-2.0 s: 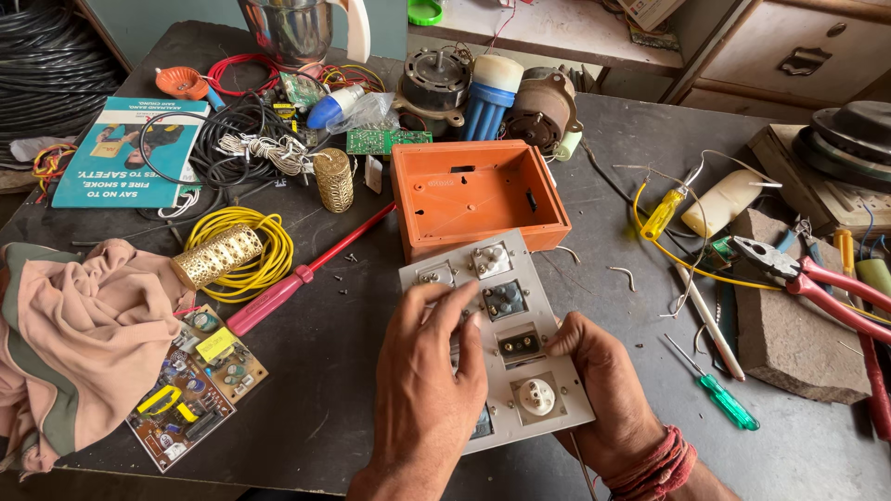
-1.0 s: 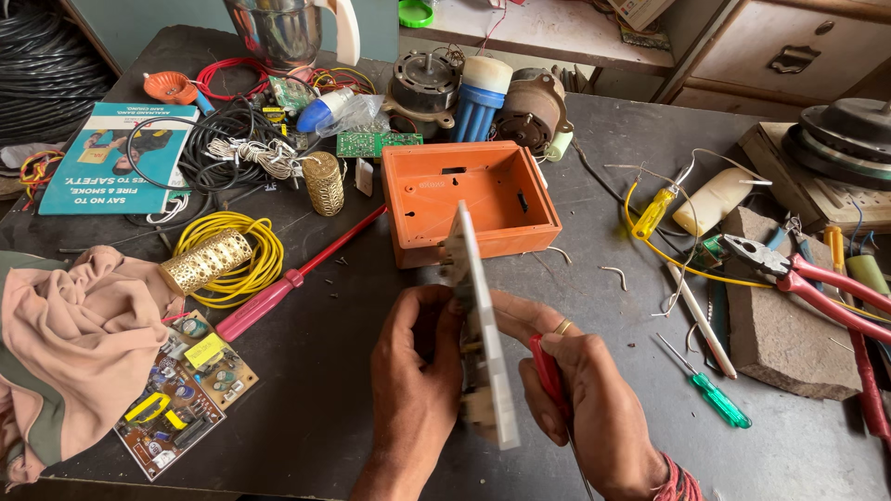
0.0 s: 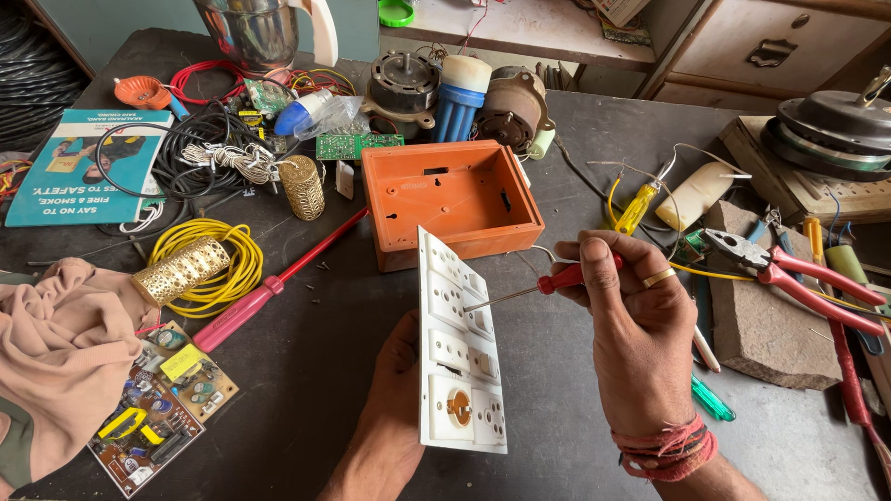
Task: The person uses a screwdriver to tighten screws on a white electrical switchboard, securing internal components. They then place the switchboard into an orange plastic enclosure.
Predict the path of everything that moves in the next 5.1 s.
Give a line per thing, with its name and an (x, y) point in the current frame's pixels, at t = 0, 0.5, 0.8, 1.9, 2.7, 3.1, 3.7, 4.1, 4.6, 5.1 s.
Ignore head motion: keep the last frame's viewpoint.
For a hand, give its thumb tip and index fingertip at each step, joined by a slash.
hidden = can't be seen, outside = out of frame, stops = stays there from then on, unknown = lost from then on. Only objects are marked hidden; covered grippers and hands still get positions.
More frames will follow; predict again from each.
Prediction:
small red-handled screwdriver: (551, 283) (547, 278) (543, 281) (549, 279) (542, 273) (538, 271) (544, 276) stops
left hand: (446, 338)/(455, 322) (452, 341)/(462, 322) (432, 328)/(457, 320) (446, 336)/(464, 326) (432, 328)/(457, 322) (428, 327)/(458, 321) (432, 330)/(459, 328) stops
right hand: (594, 250)/(577, 239) (597, 245)/(588, 214) (578, 256)/(584, 217) (577, 256)/(587, 221) (568, 257)/(581, 209) (573, 261)/(577, 209) (586, 251)/(594, 203) (584, 250)/(583, 212) stops

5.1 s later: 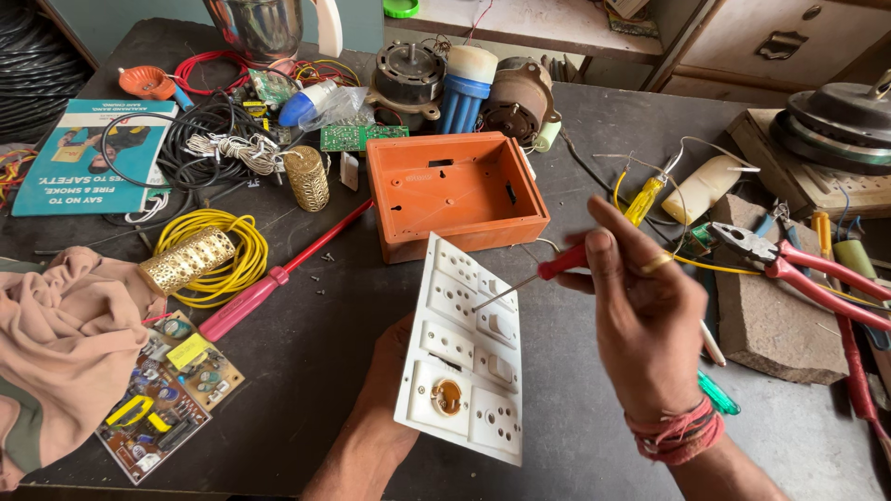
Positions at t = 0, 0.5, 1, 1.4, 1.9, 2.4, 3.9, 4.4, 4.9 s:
left hand: (438, 326)/(463, 325) (446, 326)/(469, 324) (449, 327)/(473, 325) (454, 330)/(471, 323) (458, 339)/(473, 327) (455, 334)/(471, 325) (439, 324)/(465, 323) (446, 326)/(466, 320) (435, 323)/(459, 317)

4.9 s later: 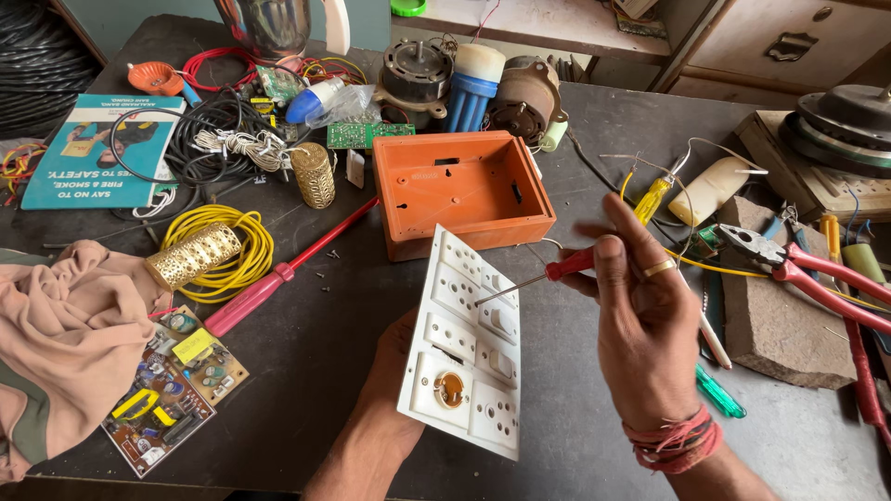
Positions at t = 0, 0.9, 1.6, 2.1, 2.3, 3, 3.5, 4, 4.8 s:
white electrical switchboard: (462, 341) (450, 296) (470, 316) (500, 323) (501, 324) (505, 326) (511, 333) (500, 316) (497, 317)
small red-handled screwdriver: (557, 270) (509, 356) (599, 322) (554, 295) (543, 300) (527, 306) (526, 323) (553, 313) (535, 339)
left hand: (440, 321)/(464, 316) (380, 300)/(428, 298) (438, 300)/(431, 312) (434, 321)/(471, 326) (426, 322)/(468, 327) (439, 329)/(481, 336) (443, 329)/(482, 327) (441, 331)/(461, 319) (444, 329)/(461, 323)
right hand: (607, 254)/(608, 210) (456, 406)/(473, 329) (611, 259)/(555, 245) (572, 271)/(588, 232) (553, 288)/(570, 243) (536, 301)/(554, 234) (516, 319)/(538, 258) (568, 295)/(593, 229) (543, 330)/(556, 267)

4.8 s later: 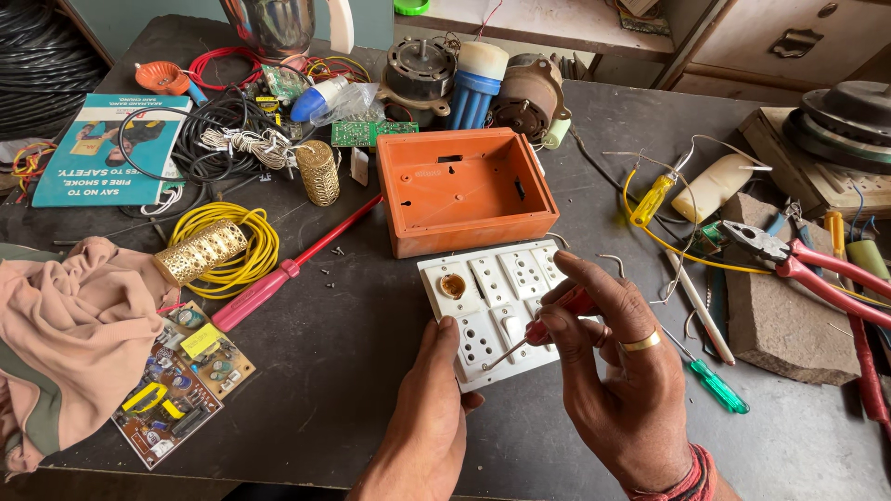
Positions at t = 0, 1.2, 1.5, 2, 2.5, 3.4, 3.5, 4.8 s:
small red-handled screwdriver: (539, 331) (528, 347) (526, 338) (531, 344) (529, 341) (523, 351) (519, 350) (515, 348)
left hand: (448, 323)/(465, 318) (440, 319)/(467, 309) (441, 317)/(465, 308) (439, 318)/(466, 305) (439, 314)/(464, 306) (431, 316)/(466, 313) (431, 313)/(469, 311) (423, 316)/(457, 309)
right hand: (546, 323)/(560, 260) (541, 331)/(552, 279) (548, 324)/(551, 269) (543, 326)/(551, 270) (525, 337)/(542, 277) (536, 341)/(546, 284) (536, 342)/(542, 285) (528, 353)/(535, 280)

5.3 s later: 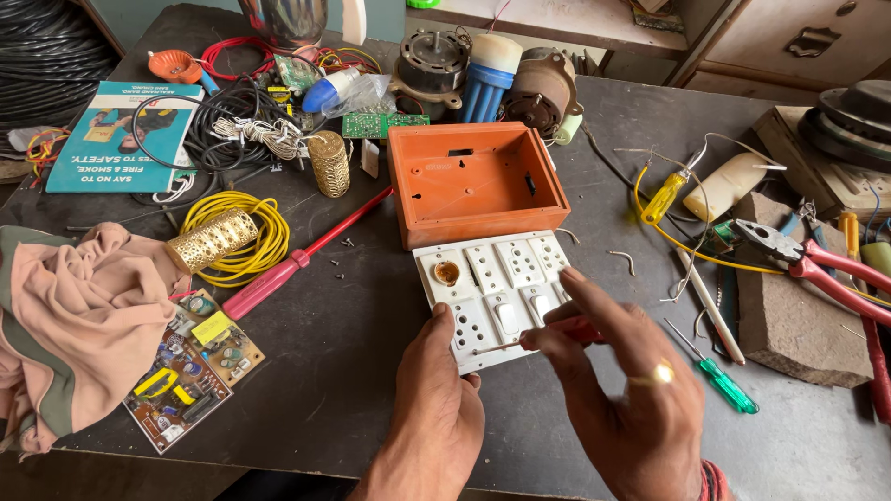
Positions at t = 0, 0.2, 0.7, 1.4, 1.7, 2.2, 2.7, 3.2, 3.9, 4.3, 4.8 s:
white electrical switchboard: (500, 299) (501, 299) (502, 300) (500, 300) (501, 299) (505, 318) stops
small red-handled screwdriver: (543, 334) (531, 340) (528, 332) (521, 338) (524, 332) (600, 279) (573, 286) (565, 280) (571, 280) (564, 280) (571, 287)
left hand: (437, 312)/(470, 304) (437, 311)/(472, 302) (437, 313)/(469, 304) (436, 312)/(466, 307) (433, 310)/(463, 306) (478, 310)/(488, 311) (491, 332)/(501, 329) (459, 313)/(477, 325) (480, 319)/(482, 335) (489, 352)/(488, 298) (461, 309)/(482, 311)
right hand: (540, 335)/(571, 278) (527, 348)/(553, 301) (539, 333)/(547, 273) (532, 333)/(538, 273) (533, 344)/(563, 271) (624, 273)/(648, 211) (587, 282)/(608, 224) (581, 286)/(600, 210) (578, 264)/(595, 199) (582, 272)/(589, 206) (576, 267)/(592, 219)

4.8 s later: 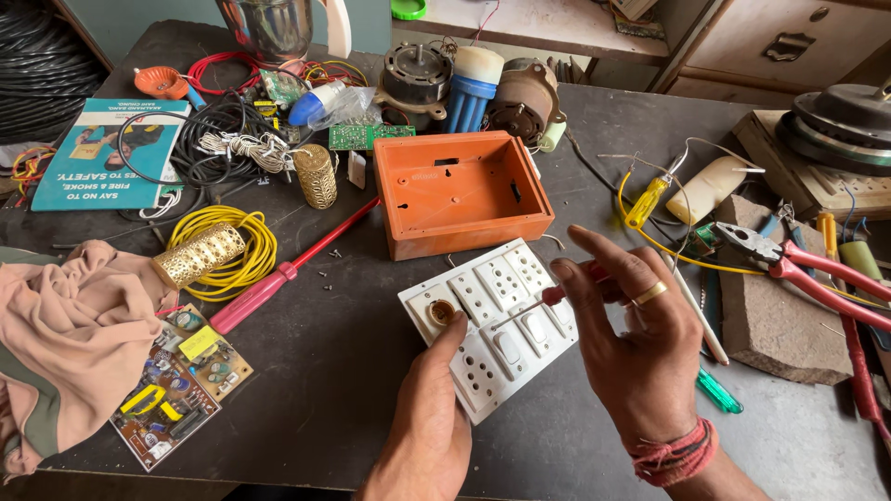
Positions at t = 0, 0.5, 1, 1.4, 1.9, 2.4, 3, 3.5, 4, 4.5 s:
white electrical switchboard: (493, 327) (493, 323) (491, 318) (489, 317) (492, 319) (491, 319) (490, 319) (483, 342) (493, 344) (495, 353)
small red-handled screwdriver: (554, 295) (584, 286) (596, 311) (580, 313) (567, 315) (561, 322) (572, 331) (599, 303) (588, 287) (587, 290)
left hand: (448, 318)/(471, 318) (454, 313)/(482, 317) (449, 306)/(483, 312) (447, 309)/(485, 320) (448, 308)/(482, 318) (449, 309)/(475, 308) (451, 309)/(468, 308) (377, 285)/(466, 283) (387, 285)/(477, 287) (385, 280)/(486, 292)
right hand: (559, 274)/(573, 227) (605, 261)/(620, 212) (616, 280)/(625, 232) (602, 287)/(603, 239) (583, 296)/(584, 232) (581, 314)/(579, 253) (573, 313)/(595, 268) (636, 270)/(631, 244) (615, 258)/(615, 238) (611, 262)/(613, 238)

